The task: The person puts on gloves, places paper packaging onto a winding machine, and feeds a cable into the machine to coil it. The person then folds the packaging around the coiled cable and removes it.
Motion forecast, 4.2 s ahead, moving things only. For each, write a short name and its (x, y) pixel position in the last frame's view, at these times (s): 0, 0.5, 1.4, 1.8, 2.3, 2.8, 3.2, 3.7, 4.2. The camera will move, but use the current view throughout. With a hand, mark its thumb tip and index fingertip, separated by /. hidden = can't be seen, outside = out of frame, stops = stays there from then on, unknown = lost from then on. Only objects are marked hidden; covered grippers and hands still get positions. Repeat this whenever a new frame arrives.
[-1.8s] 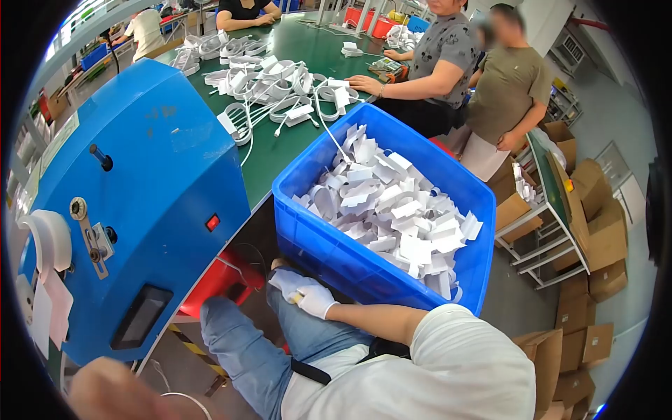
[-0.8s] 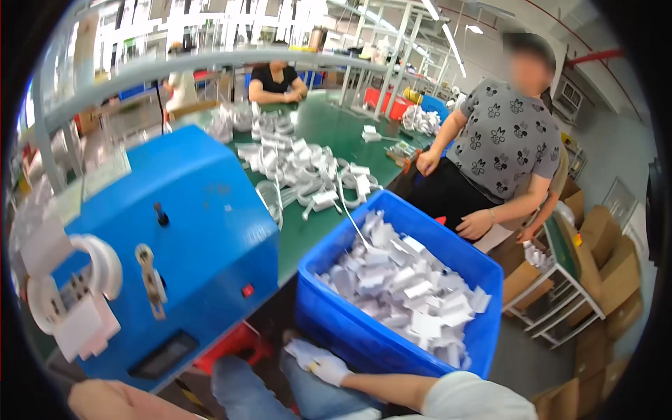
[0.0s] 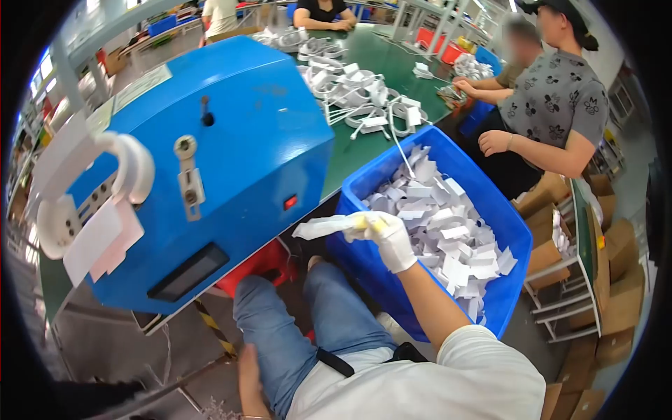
left hand: (233, 343)/(223, 340) (107, 358)/(164, 238) (131, 383)/(176, 255) (212, 275)/(245, 270) (303, 257)/(296, 253) (283, 257)/(279, 260) (288, 261)/(284, 264) (292, 287)/(293, 295) (288, 298)/(293, 298)
right hand: (369, 214)/(352, 221) (347, 227)/(338, 242) (343, 234)/(341, 254) (359, 224)/(356, 246) (340, 220)/(329, 234) (343, 225)/(344, 247) (345, 226)/(340, 244) (294, 295)/(298, 286) (299, 294)/(298, 291)

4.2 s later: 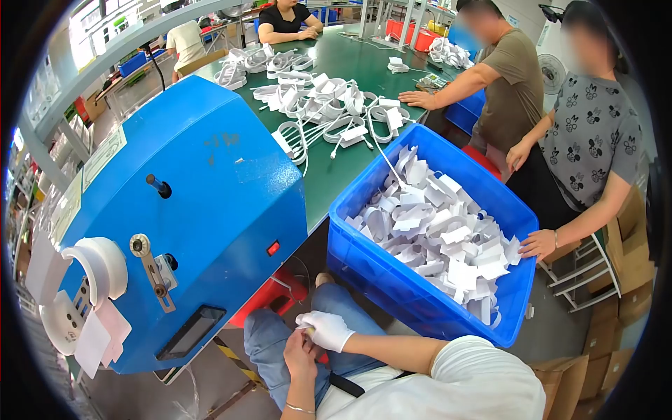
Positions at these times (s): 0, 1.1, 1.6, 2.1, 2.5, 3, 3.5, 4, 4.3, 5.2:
left hand: (295, 332)/(300, 330) (318, 339)/(310, 333) (329, 355)/(329, 348) (295, 335)/(297, 325) (292, 321)/(298, 318) (298, 308)/(312, 308) (299, 322)/(296, 309) (325, 322)/(313, 316) (337, 324)/(311, 311) (319, 310)/(282, 295)
right hand: (305, 327)/(303, 323) (305, 323)/(310, 324) (314, 326)/(312, 327) (309, 339)/(310, 337) (308, 336)/(308, 337) (310, 354)/(311, 355) (314, 370)/(316, 371) (325, 381)/(325, 379) (324, 350)/(326, 348) (319, 348)/(325, 343)

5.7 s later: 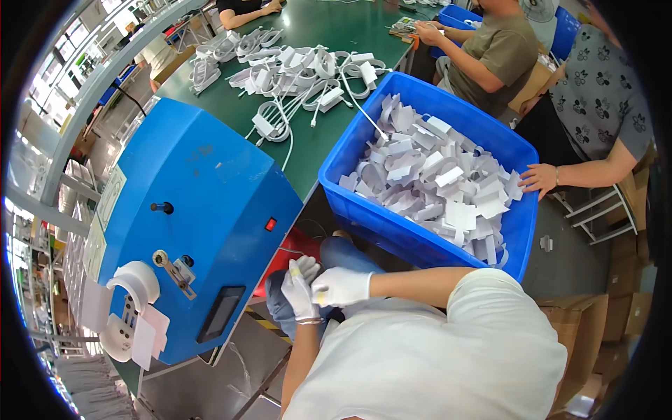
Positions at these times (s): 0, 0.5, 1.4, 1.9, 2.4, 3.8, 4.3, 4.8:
white paper packaging: hidden (407, 146) (169, 316) (293, 247) hidden hidden hidden hidden
white cable: hidden hidden hidden hidden hidden (236, 231) (197, 314) (187, 311)
left hand: (295, 264)/(301, 257) (297, 297)/(295, 289) (147, 370)/(116, 351) (237, 355)/(216, 344) unknown
right hand: (319, 295)/(322, 294) (404, 145)/(406, 137) (227, 287)/(224, 280) (287, 234)/(278, 225) (317, 137)/(312, 122) (295, 172)/(282, 155) (244, 269)/(252, 264) (238, 265)/(240, 266)

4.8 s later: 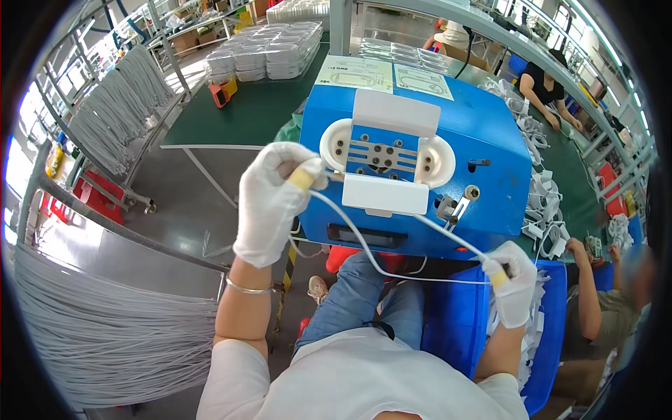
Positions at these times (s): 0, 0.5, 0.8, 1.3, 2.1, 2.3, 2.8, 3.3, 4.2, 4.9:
white cable: (462, 245) (507, 209) (518, 170) (520, 182) (507, 194) (504, 194) (490, 188) (445, 186) (330, 158) (387, 132)
left hand: (318, 162)/(315, 163) (327, 172)/(317, 163) (362, 207)/(360, 195) (394, 315)/(397, 312) (396, 328)/(406, 315) (393, 325)/(401, 314) (403, 320)/(412, 313) (394, 300)/(409, 284) (324, 117)/(340, 112) (359, 107)/(365, 90)
right hand: (484, 262)/(486, 265) (537, 220)/(538, 224) (532, 172)/(533, 178) (553, 190)/(549, 192) (553, 210)/(549, 217) (548, 207)/(543, 216) (527, 199)/(522, 209) (500, 182)/(502, 182) (424, 148)/(420, 129) (406, 118)/(401, 117)

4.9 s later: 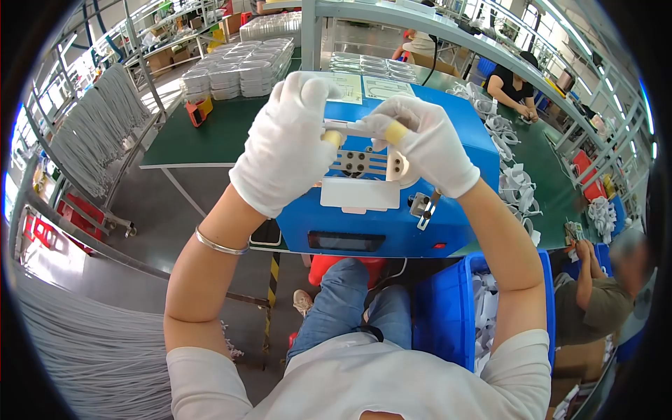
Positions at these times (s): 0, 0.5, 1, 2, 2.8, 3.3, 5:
white paper packaging: (357, 163) (358, 162) (358, 163) (355, 162) (357, 164) (361, 165) (519, 231)
white cable: (357, 136) (357, 133) (352, 133) (348, 134) (349, 145) (379, 175) (522, 231)
left hand: (331, 115)/(335, 100) (328, 132)/(341, 113) (326, 130)/(341, 119) (335, 135)/(337, 116) (336, 129)/(330, 116) (330, 130)/(325, 120) (372, 272)/(354, 235)
right hand: (373, 123)/(369, 123) (384, 128)/(374, 120) (388, 138)/(378, 129) (376, 137)/(370, 126) (368, 134)/(353, 124) (339, 132)/(354, 131) (508, 235)/(511, 236)

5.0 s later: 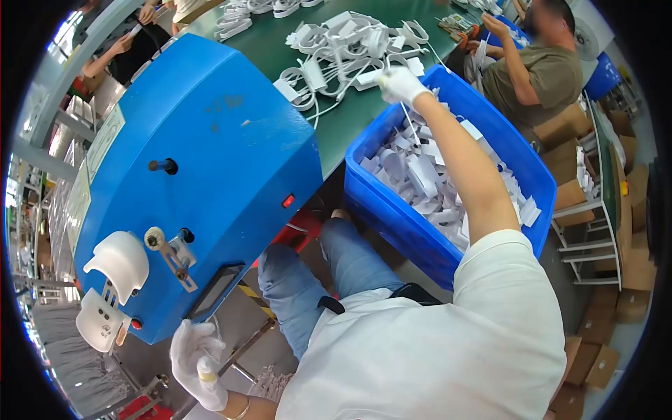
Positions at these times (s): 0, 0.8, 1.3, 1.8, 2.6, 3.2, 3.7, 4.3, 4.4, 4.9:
white paper packaging: hidden (324, 267) (93, 316) (96, 312) (101, 300) stops
white cable: hidden hidden hidden hidden hidden outside (210, 399) (188, 341) (173, 324) (173, 283)
left hand: (207, 363)/(185, 319) (263, 305)/(233, 275) (80, 351)/(62, 338) (121, 341)/(129, 327) unknown
right hand: (376, 89)/(380, 86) (278, 224)/(274, 220) (81, 298)/(74, 257) (75, 298)/(64, 246) (64, 277)/(41, 239) outside (283, 196)/(246, 225) (247, 292)/(258, 280) (273, 246)/(284, 242) (268, 201)/(271, 203)

